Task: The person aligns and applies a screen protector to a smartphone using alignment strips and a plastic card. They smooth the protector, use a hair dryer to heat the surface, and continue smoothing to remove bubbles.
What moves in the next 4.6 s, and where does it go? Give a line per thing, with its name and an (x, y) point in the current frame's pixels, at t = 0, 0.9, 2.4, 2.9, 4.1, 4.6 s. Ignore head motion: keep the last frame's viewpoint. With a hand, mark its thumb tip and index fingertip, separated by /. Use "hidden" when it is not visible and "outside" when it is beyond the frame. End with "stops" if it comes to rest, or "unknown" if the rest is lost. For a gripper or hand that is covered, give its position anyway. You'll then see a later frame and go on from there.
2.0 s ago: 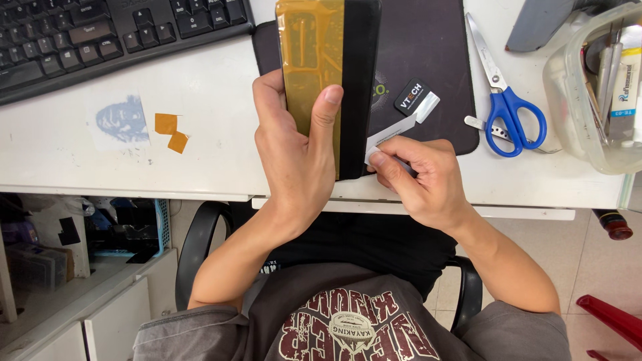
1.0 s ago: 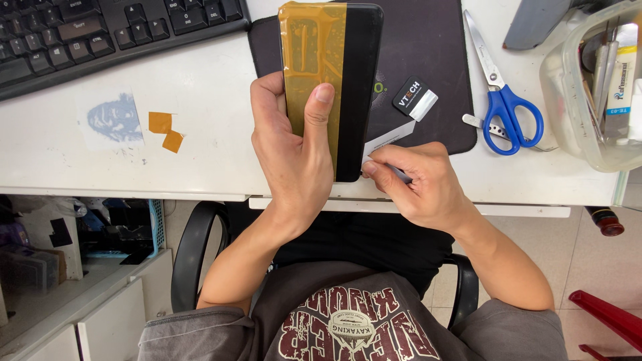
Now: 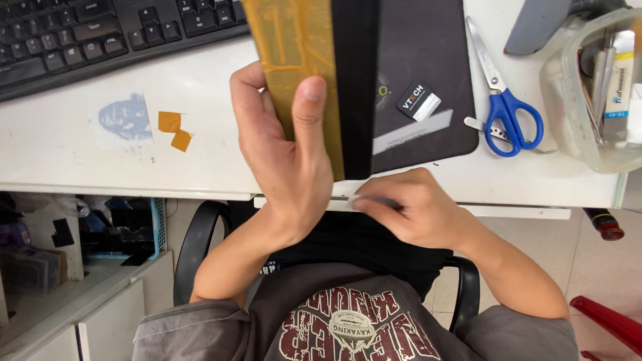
black smartphone with yellow tape: (319, 80) (320, 88) (315, 86) (331, 115) (334, 107) (344, 73)
white plastic strip with black print: (413, 131) (426, 145) (421, 133) (425, 129) (422, 122) (426, 74)
white plastic strip with pale blue pattern: (379, 203) (414, 189) (382, 174) (432, 179) (429, 173) (440, 130)
pale blue plastic strip: hidden hidden hidden (320, 194) (323, 183) (326, 177)
left hand: (306, 85)/(290, 81) (300, 99)/(298, 89) (304, 101)/(291, 92) (342, 132)/(340, 120) (344, 107)/(359, 85) (346, 60)/(381, 34)
right hand: (362, 201)/(361, 197) (400, 176)/(400, 178) (379, 179)/(389, 178) (409, 177)/(412, 182) (405, 172)/(403, 174) (425, 135)/(419, 145)

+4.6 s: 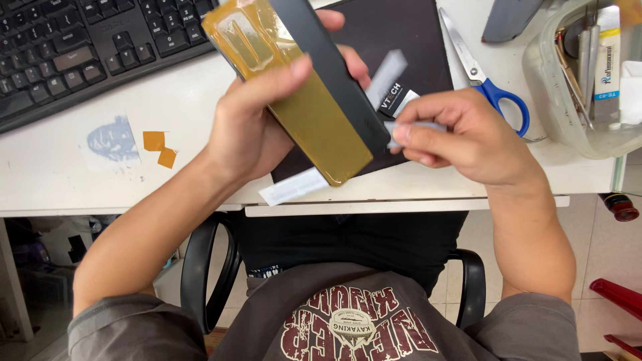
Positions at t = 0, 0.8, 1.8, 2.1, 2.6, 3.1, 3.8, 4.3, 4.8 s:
black smartphone with yellow tape: (304, 82) (315, 93) (319, 152) (321, 150) (320, 149) (319, 150) (320, 142) (317, 113) (323, 112)
white plastic strip with black print: (385, 78) (386, 71) (358, 95) (366, 93) (379, 95) (368, 96) (355, 82) (361, 57) (366, 59)
white plastic strip with pale blue pattern: (416, 130) (420, 120) (414, 121) (412, 121) (409, 124) (402, 131) (413, 99) (408, 101) (413, 106)
pale blue plastic strip: (294, 187) (327, 180) (352, 190) (354, 190) (352, 187) (349, 186) (361, 185) (343, 174) (345, 174)
left hand: (301, 70)/(339, 41) (292, 59)/(302, 46) (323, 166)/(317, 146) (331, 164)/(312, 145) (329, 164)/(308, 143) (330, 164)/(314, 146) (337, 156)/(319, 135) (323, 158)/(321, 73) (335, 159)/(334, 70)
right hand: (401, 137)/(397, 146) (396, 136)/(387, 132) (373, 71)/(352, 54) (365, 111)/(351, 91) (367, 120)/(354, 112) (360, 113)/(347, 113) (391, 118)/(393, 117) (394, 100)/(394, 108) (397, 105)/(396, 114)

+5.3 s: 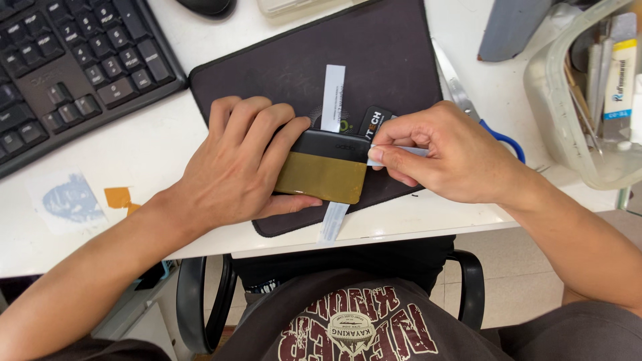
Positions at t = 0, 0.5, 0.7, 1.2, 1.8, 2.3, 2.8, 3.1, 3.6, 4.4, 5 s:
white plastic strip with pale blue pattern: (399, 154) (400, 157) (404, 152) (401, 162) (402, 159) (399, 151) (395, 151) (394, 150) (393, 153) (398, 168) (400, 169)
pale blue plastic strip: (334, 222) (333, 223) (332, 227) (333, 228) (331, 230) (334, 225) (329, 229) (329, 230) (329, 232) stops
right hand: (376, 155)/(380, 167) (379, 158)/(375, 161) (380, 156)/(383, 158) (376, 164)/(380, 168) (379, 165)/(379, 164) (415, 191)/(410, 173) (364, 211)/(362, 199) (361, 210)/(362, 198) (354, 206)/(363, 203) (373, 168)/(376, 171) (379, 170)/(380, 173)

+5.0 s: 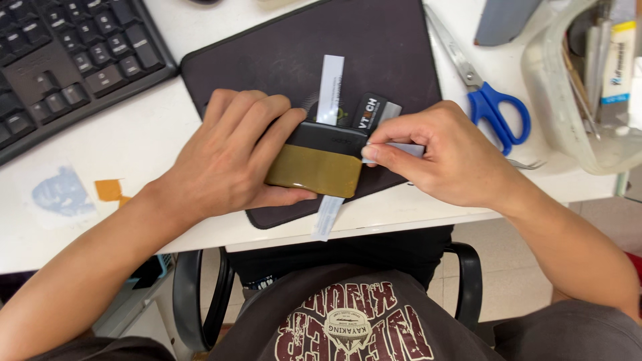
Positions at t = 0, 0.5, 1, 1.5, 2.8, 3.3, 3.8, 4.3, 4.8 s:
black smartphone with yellow tape: (295, 155) (291, 149) (290, 143) (274, 139) (285, 140) stops
white plastic strip with black print: (330, 89) (333, 84) (332, 76) (311, 68) (324, 112) stops
white plastic strip with pale blue pattern: (395, 151) (379, 140) (375, 135) (349, 122) (385, 130) stops
pale blue plastic strip: (327, 218) (323, 214) (318, 211) (305, 204) (330, 216) stops
bunch of tools with labeled scraper and silver knife: (619, 66) (619, 66) (619, 66) (606, 27) (558, 52) (575, 38) (569, 44) outside outside
left hand: (308, 196)/(294, 114) (304, 191)/(300, 107) (299, 183)/(296, 100) (288, 172)/(282, 94) (311, 184)/(323, 102) (332, 185)/(354, 112) (414, 214)/(450, 146) outside (629, 97)/outside
right hand: (374, 154)/(375, 158) (440, 150)/(468, 105) (603, 93)/outside outside (616, 105)/outside (639, 70)/outside (620, 59)/outside outside outside

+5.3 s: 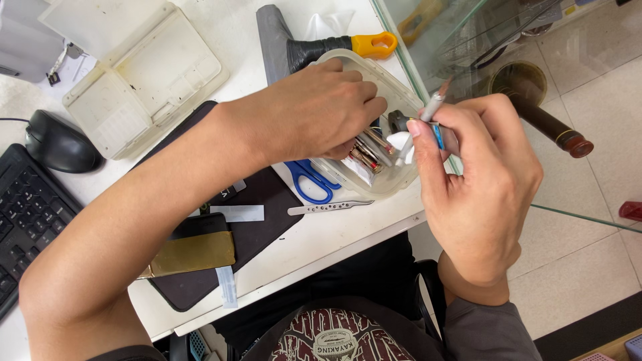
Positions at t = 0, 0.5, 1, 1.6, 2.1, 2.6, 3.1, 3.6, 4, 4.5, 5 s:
bunch of tools with labeled scraper and silver knife: (429, 122) (422, 124) (400, 96) (379, 78) (395, 67) (334, 72) (338, 150) stops
white desk drawer: (305, 274) (305, 274) (305, 274) (305, 274) (305, 274) (287, 294) (323, 330) outside stops
plastic bag of white wipes: hidden hidden hidden hidden hidden hidden (297, 301) (308, 337) outside outside outside
black electric shaver: hidden hidden hidden hidden hidden hidden hidden (384, 321) (392, 320) (388, 303) (388, 303)
left hand: (347, 140)/(356, 113) (359, 97)/(360, 91) (350, 98)/(355, 87) (254, 136)/(249, 131) (75, 329)/(36, 329) (221, 358)/(206, 354) outside/(261, 360) (324, 351)/(354, 342) (266, 360)/(274, 348) (284, 359)/(288, 342) outside/(294, 356)
right hand: (408, 122)/(426, 114) (405, 127)/(421, 114) (381, 96)/(400, 90) (363, 91)/(366, 79) (385, 83)/(389, 75) (354, 110)/(356, 87) (392, 270)/(389, 271) (400, 317)/(368, 278) (397, 314)/(372, 277) outside/(325, 360) (332, 331)/(331, 327)

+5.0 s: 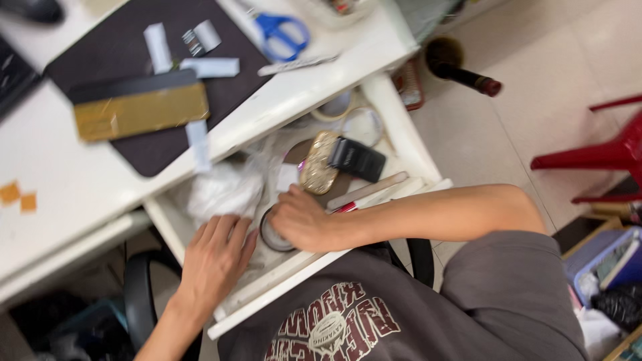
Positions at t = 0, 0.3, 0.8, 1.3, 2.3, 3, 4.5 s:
black smartphone with yellow tape: (138, 105) (138, 105) (138, 105) (120, 52) (138, 42) stops
white plastic strip with black print: (157, 48) (157, 48) (157, 48) (166, 40) (182, 49) stops
white plastic strip with pale blue pattern: (211, 67) (211, 67) (211, 67) (220, 68) (242, 84) stops
pale blue plastic strip: (199, 146) (199, 146) (199, 146) (184, 115) (187, 93) (187, 92) (184, 88)
white desk drawer: (331, 256) (331, 256) (335, 227) (302, 167) stops
small metal razor blade: (268, 220) (270, 207) (273, 183) (227, 76) (220, 77) (217, 75) (219, 86)
left hand: (254, 234)/(248, 221) (269, 263)/(262, 253) (271, 268)/(277, 255) (168, 112)/(140, 38) (209, 123)/(206, 83) (211, 122)/(209, 84) (211, 117)/(210, 83)
right hand: (286, 227)/(285, 225) (279, 225)/(269, 221) (276, 191)/(272, 180) (232, 85)/(237, 76) (235, 94)/(238, 87) (233, 92)/(236, 84) (235, 103)/(237, 94)

